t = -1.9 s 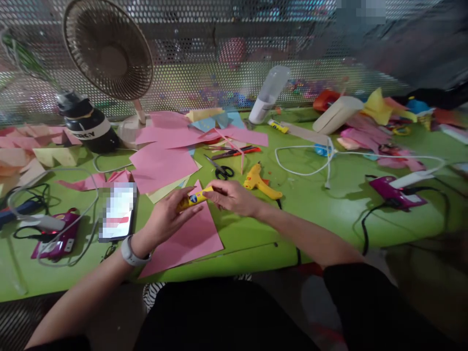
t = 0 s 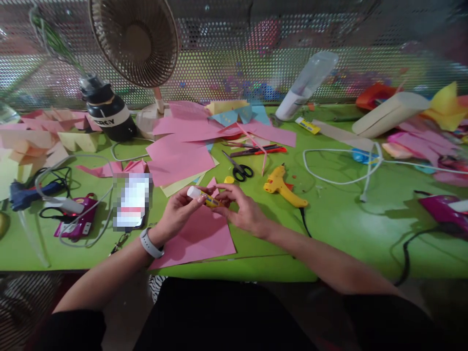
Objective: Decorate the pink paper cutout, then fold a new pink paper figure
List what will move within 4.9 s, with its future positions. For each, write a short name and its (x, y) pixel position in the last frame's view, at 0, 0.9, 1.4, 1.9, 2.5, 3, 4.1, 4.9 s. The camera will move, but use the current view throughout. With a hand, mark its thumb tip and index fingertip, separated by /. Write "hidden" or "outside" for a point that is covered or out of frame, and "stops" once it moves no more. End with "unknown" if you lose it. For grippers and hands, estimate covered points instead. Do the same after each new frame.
yellow glue stick: (203, 197) (207, 199) (210, 195) stops
left hand: (207, 199)/(209, 193) (204, 200)/(209, 191) (206, 202)/(204, 182) (204, 202)/(206, 184) (200, 193)/(198, 187) (202, 196)/(198, 190) (201, 192)/(196, 184) (204, 197)/(194, 194)
right hand: (213, 209)/(212, 189) (223, 194)/(212, 196) (220, 197)/(215, 203) (218, 200)/(213, 202) (228, 188)/(220, 190) (226, 191)/(224, 201) (217, 202)/(214, 191) (229, 193)/(224, 189)

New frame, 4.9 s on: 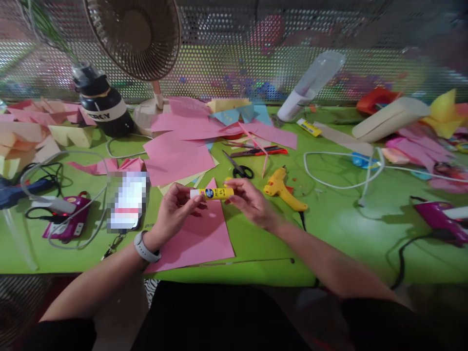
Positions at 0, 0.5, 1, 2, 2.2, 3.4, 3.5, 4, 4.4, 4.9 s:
yellow glue stick: (212, 194) (216, 196) (215, 201) (217, 200) (217, 200) (216, 202) (215, 203) (214, 205) (206, 203) (190, 206)
yellow glue stick cap: (228, 180) (228, 180) (228, 180) (228, 180) (228, 180) (228, 180) (228, 180) (228, 180) (228, 180) (223, 189)
left hand: (204, 199)/(193, 196) (205, 201)/(194, 199) (209, 209)/(197, 201) (211, 213)/(198, 206) (210, 211)/(209, 193) (206, 208)/(216, 198) (206, 208)/(215, 199) (202, 207)/(211, 202) (197, 199)/(212, 193) (203, 204)/(208, 199)
right hand: (231, 196)/(224, 191) (227, 199)/(225, 200) (228, 192)/(221, 196) (222, 189)/(216, 203) (218, 192)/(218, 204) (219, 191)/(215, 205) (218, 192)/(217, 207) (217, 193)/(217, 207) (215, 195)/(210, 216) (226, 180)/(219, 173)

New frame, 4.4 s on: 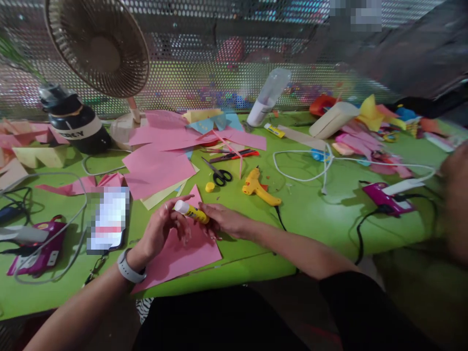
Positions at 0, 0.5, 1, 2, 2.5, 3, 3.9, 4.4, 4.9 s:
yellow glue stick: (192, 212) (178, 217) (183, 217) (237, 119) (232, 124) stops
yellow glue stick cap: (210, 186) (205, 195) (199, 207) (226, 117) (233, 109) hidden hidden hidden hidden
uncapped yellow glue stick: (274, 131) (274, 131) (274, 131) (272, 125) (271, 122) (215, 186) (196, 214) stops
left hand: (178, 210)/(193, 202) (186, 213)/(191, 208) (190, 219)/(194, 217) (180, 214)/(193, 207) (177, 219)/(188, 213) (187, 212)/(184, 192) (192, 216)/(189, 211) (186, 212)/(192, 210) (182, 205)/(195, 209)
right hand: (197, 203)/(195, 224) (207, 188)/(200, 182) (201, 214)/(193, 207) (253, 119)/(250, 125) (273, 129)/(273, 127) (219, 196)/(216, 184) (212, 204)/(205, 219) (204, 217)/(200, 213) (204, 215)/(202, 215)

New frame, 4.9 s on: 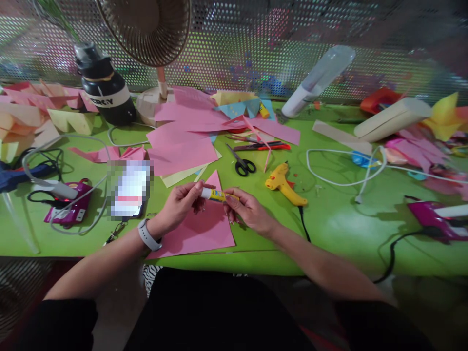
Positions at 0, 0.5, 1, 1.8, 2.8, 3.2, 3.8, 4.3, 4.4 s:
uncapped yellow glue stick: (216, 195) (218, 198) (217, 199) (220, 199) (217, 194) (219, 202) (317, 106) (304, 127) (304, 127)
left hand: (205, 184)/(215, 191) (203, 184)/(197, 206) (202, 184)/(197, 212) (203, 185)/(192, 206) (201, 182)/(195, 205) (200, 192)/(193, 208) (204, 195)/(203, 211) (203, 185)/(204, 200) (197, 176)/(200, 183)
right hand: (225, 198)/(220, 198) (227, 200)/(222, 202) (227, 200)/(221, 204) (224, 205)/(221, 199) (225, 204)/(218, 190) (229, 196)/(221, 210) (312, 136)/(337, 108) (289, 166)/(287, 161) (282, 173)/(279, 166)

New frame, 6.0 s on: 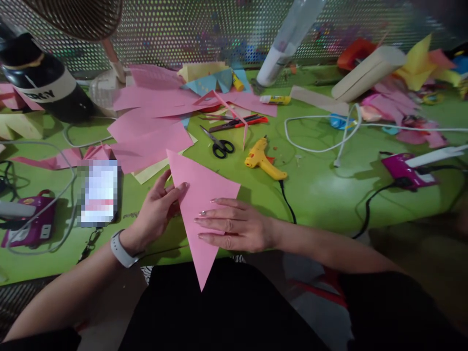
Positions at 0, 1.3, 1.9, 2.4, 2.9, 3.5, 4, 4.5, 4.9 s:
folded pink paper triangle: (203, 205) (193, 193) (188, 184) (187, 184) (188, 183) (201, 198) (202, 206) (200, 195) (196, 192)
left hand: (187, 185)/(181, 170) (181, 172)/(183, 169) (184, 178)/(187, 179) (185, 184)/(192, 180) (186, 183)/(192, 182) (189, 188)/(195, 194) (189, 192)/(195, 201) (194, 192)/(196, 202) (185, 186)/(184, 199)
right hand: (213, 238)/(202, 240) (210, 212)/(192, 211) (196, 197)/(197, 204) (191, 182)/(208, 191) (192, 182)/(209, 190) (189, 164)/(187, 164) (178, 168)/(181, 169) (183, 159)/(188, 164) (180, 171)/(184, 170)

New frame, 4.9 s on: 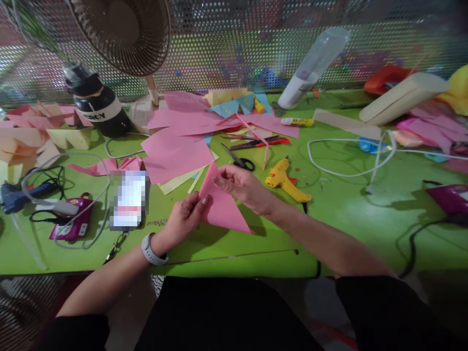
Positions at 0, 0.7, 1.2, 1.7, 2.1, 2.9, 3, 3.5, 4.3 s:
folded pink paper triangle: (221, 206) (205, 191) (200, 190) (196, 185) (195, 183) (209, 157) (212, 157) stops
left hand: (210, 198)/(207, 210) (196, 188)/(194, 200) (191, 186)/(189, 197) (187, 180)/(186, 193) (187, 175)/(182, 189) (226, 204)/(225, 200) (225, 204)/(224, 200) (221, 203)/(218, 199) (215, 196)/(211, 194)
right hand: (209, 185)/(210, 184) (213, 215)/(220, 214) (221, 215)/(227, 216) (221, 211)/(231, 216) (225, 211)/(232, 217) (219, 204)/(224, 209) (219, 204)/(222, 208) (216, 211)/(219, 211) (216, 211)/(220, 212)

